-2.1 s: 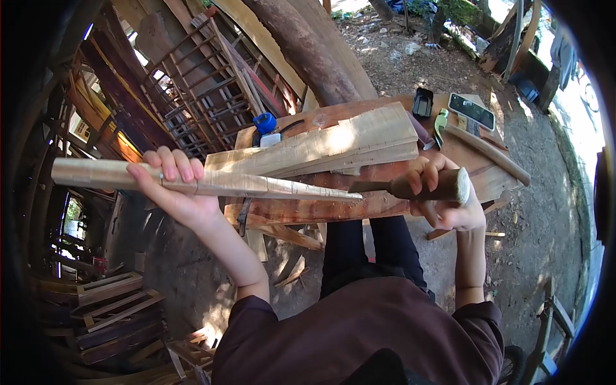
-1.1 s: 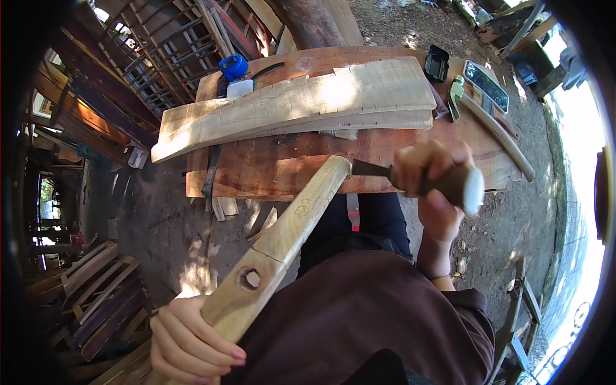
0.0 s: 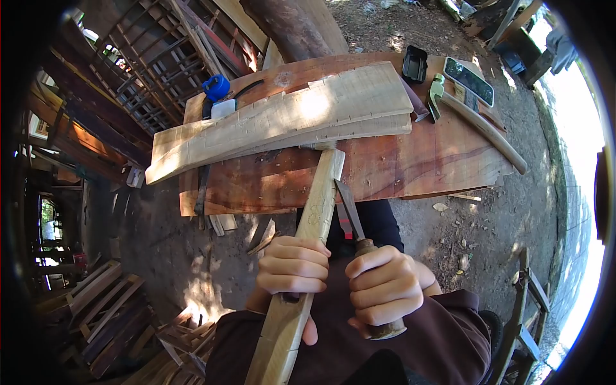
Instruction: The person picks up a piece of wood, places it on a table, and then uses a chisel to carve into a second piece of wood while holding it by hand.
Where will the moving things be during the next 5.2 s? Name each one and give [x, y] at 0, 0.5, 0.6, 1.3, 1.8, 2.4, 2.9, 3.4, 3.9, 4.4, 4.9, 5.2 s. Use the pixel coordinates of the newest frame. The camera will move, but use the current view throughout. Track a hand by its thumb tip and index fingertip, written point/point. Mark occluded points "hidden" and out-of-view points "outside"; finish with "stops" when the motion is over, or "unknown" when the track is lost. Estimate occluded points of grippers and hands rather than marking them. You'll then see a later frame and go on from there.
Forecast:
wooden-handled chisel: [369, 255] [353, 227] [364, 230] [361, 241] [378, 259] [371, 251] [376, 247] [369, 234] [364, 211] [359, 227] [358, 208] [353, 212]
left hand: [319, 345]/[326, 288] [314, 344]/[317, 286] [311, 346]/[317, 286] [311, 347]/[317, 287] [313, 344]/[316, 286] [309, 344]/[315, 285] stops
right hand: [349, 318]/[368, 306] [330, 279]/[347, 277] [338, 284]/[358, 280] [348, 305]/[360, 298] [368, 328]/[372, 311] [365, 328]/[370, 306] [364, 313]/[372, 297] [352, 305]/[367, 283] [337, 278]/[362, 258] [340, 290]/[361, 270] [339, 281]/[360, 257] [337, 285]/[358, 262]

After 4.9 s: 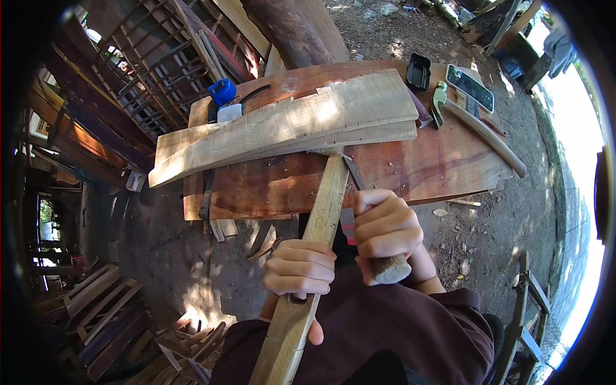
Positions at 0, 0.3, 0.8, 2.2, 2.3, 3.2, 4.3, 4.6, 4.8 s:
wooden-handled chisel: [372, 210] [366, 214] [372, 235] [367, 249] [368, 251] [362, 232] [358, 214] [359, 210] [355, 209]
left hand: [319, 345]/[327, 288] [318, 345]/[326, 289] [314, 322]/[325, 287] [319, 344]/[324, 287] [321, 344]/[325, 287] [322, 342]/[325, 288] [322, 326]/[324, 285] [320, 328]/[325, 288] unknown
right hand: [354, 281]/[373, 258] [352, 286]/[371, 262] [359, 296]/[378, 273] [361, 315]/[375, 296] [360, 324]/[368, 303] [351, 303]/[363, 284] [339, 277]/[356, 266] [346, 279]/[364, 258] [344, 280]/[361, 255]

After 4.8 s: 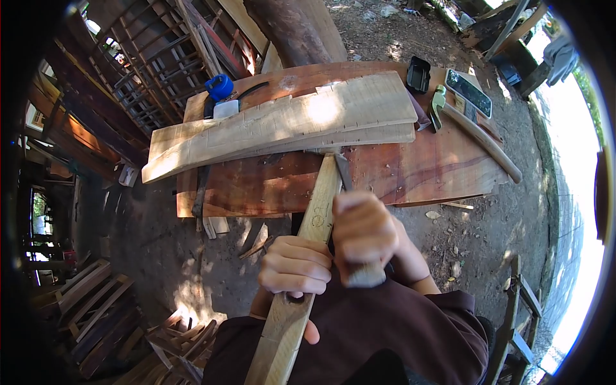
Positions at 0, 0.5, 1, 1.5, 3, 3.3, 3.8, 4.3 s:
wooden-handled chisel: [353, 211] [363, 259] [361, 246] [354, 224] [359, 247] [353, 235] [347, 227] [353, 231]
right hand: [341, 282]/[358, 258] [354, 323]/[364, 311] [352, 317]/[361, 304] [343, 294]/[358, 276] [356, 316]/[365, 303] [344, 304]/[358, 291] [333, 292]/[354, 282] [343, 297]/[358, 271]

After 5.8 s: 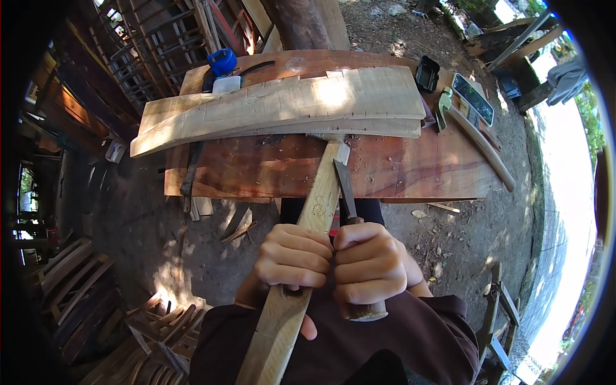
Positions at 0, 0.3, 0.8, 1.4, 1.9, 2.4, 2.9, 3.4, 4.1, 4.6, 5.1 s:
wooden-handled chisel: [356, 231] [361, 222] [360, 205] [369, 199] [358, 203] [359, 211] [365, 233] [363, 196] [367, 220] [365, 189] [359, 189]
left hand: [313, 337]/[318, 282] [316, 336]/[319, 282] [311, 336]/[319, 282] [316, 334]/[320, 281] [312, 326]/[315, 278] [311, 325]/[314, 278] [312, 332]/[315, 278] stops
right hand: [341, 302]/[358, 290] [344, 292]/[361, 278] [340, 281]/[358, 261] [348, 257]/[366, 249] [344, 276]/[360, 259] [344, 276]/[360, 252] [349, 299]/[363, 286] [343, 275]/[363, 256] [349, 276]/[363, 262] [346, 258]/[361, 241] [344, 262]/[362, 244]

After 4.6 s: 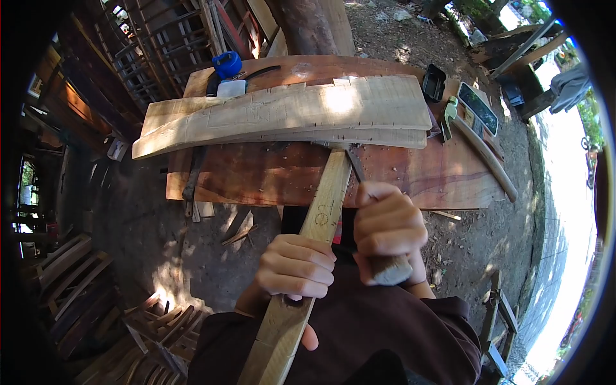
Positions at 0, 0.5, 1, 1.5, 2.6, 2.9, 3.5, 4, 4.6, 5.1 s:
wooden-handled chisel: [371, 203] [365, 203] [366, 215] [371, 235] [374, 228] [374, 247] [367, 242] [367, 240] [369, 214] [377, 219]
right hand: [350, 271]/[366, 255] [348, 276]/[366, 258] [351, 277]/[369, 262] [357, 293]/[374, 280] [358, 301]/[373, 281] [355, 312]/[373, 293] [351, 311]/[365, 289] [352, 313]/[369, 290] [351, 280]/[370, 266] [361, 272]/[381, 269]

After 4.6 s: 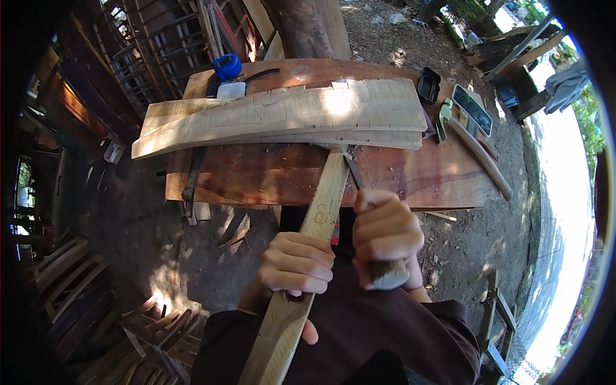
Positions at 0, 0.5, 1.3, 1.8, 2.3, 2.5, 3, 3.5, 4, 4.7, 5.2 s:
wooden-handled chisel: [369, 209] [377, 214] [375, 263] [377, 242] [375, 253] [384, 240] [382, 224] [374, 207] [369, 218] [368, 220] [360, 242]
right hand: [353, 273]/[370, 260] [362, 265]/[381, 262] [359, 327]/[374, 313] [358, 303]/[368, 294] [360, 317]/[367, 305] [363, 299]/[377, 288] [369, 300]/[377, 276] [353, 263]/[371, 259] [347, 280]/[368, 267] [349, 290]/[362, 276] [335, 304]/[348, 292]

